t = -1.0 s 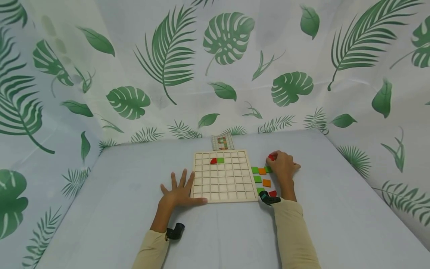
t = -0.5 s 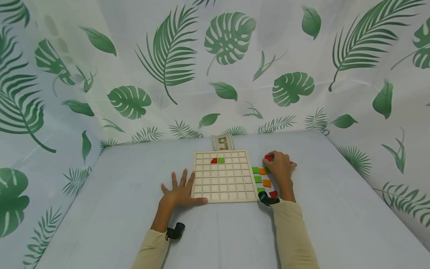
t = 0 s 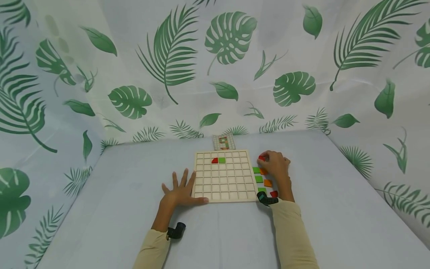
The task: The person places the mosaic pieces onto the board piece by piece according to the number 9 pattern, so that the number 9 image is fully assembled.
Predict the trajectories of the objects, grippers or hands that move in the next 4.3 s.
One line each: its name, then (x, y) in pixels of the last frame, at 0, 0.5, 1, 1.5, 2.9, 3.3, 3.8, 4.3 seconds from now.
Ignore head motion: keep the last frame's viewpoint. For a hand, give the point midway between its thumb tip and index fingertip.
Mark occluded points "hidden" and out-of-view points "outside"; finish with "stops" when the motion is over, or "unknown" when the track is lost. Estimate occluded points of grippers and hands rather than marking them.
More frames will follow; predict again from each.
red quarter-circle tile: (262, 158) (253, 156) (242, 158) (237, 158) (229, 159) stops
right hand: (268, 158) (258, 157) (247, 160) (241, 160) (234, 159) stops

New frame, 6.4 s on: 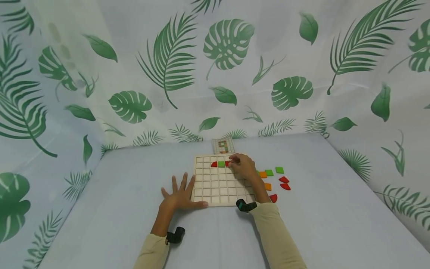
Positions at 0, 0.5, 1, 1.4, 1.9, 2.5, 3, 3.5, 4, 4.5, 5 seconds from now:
right hand: (236, 160) (237, 160) (239, 160) (244, 158) (251, 159) (257, 163) (262, 169) (262, 172) (262, 172) (262, 171) (263, 169)

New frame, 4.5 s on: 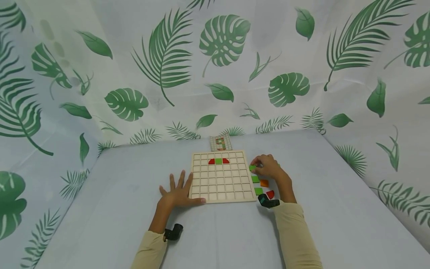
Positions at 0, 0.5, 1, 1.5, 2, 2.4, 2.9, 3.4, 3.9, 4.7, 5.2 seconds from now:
green square tile: (253, 168) (253, 166) (253, 164) (250, 163) (247, 161) (244, 161) (238, 161) (231, 163) (224, 164) (215, 166) (212, 167)
right hand: (259, 168) (260, 166) (259, 165) (256, 163) (253, 161) (249, 161) (244, 161) (236, 163) (229, 164) (221, 166) (219, 166)

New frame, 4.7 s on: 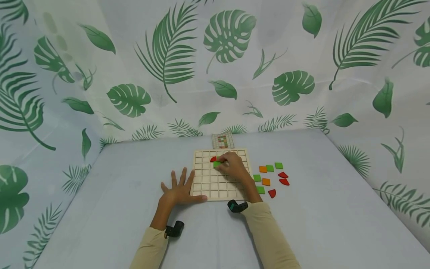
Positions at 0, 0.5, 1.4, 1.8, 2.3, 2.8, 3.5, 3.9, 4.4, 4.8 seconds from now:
right hand: (223, 164) (221, 164) (221, 164) (221, 164) (221, 164) (221, 164) (222, 165) (223, 163) (228, 161) (234, 160)

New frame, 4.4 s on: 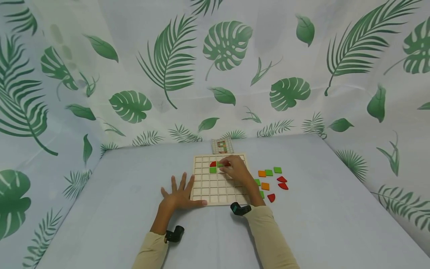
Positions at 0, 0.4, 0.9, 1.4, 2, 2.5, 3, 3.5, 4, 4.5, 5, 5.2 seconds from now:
right hand: (227, 165) (233, 164) (246, 162) (259, 161) (271, 167) (275, 171) (275, 171) (274, 170) (275, 168) (274, 167) stops

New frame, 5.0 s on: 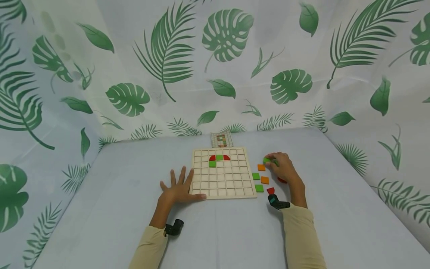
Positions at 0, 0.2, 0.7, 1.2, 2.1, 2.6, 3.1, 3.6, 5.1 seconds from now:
green square tile: (267, 160) (266, 160) (262, 161) (256, 160) (242, 161) (234, 161) (230, 163) stops
right hand: (273, 161) (272, 161) (268, 161) (262, 160) (247, 160) (239, 161) (236, 163) stops

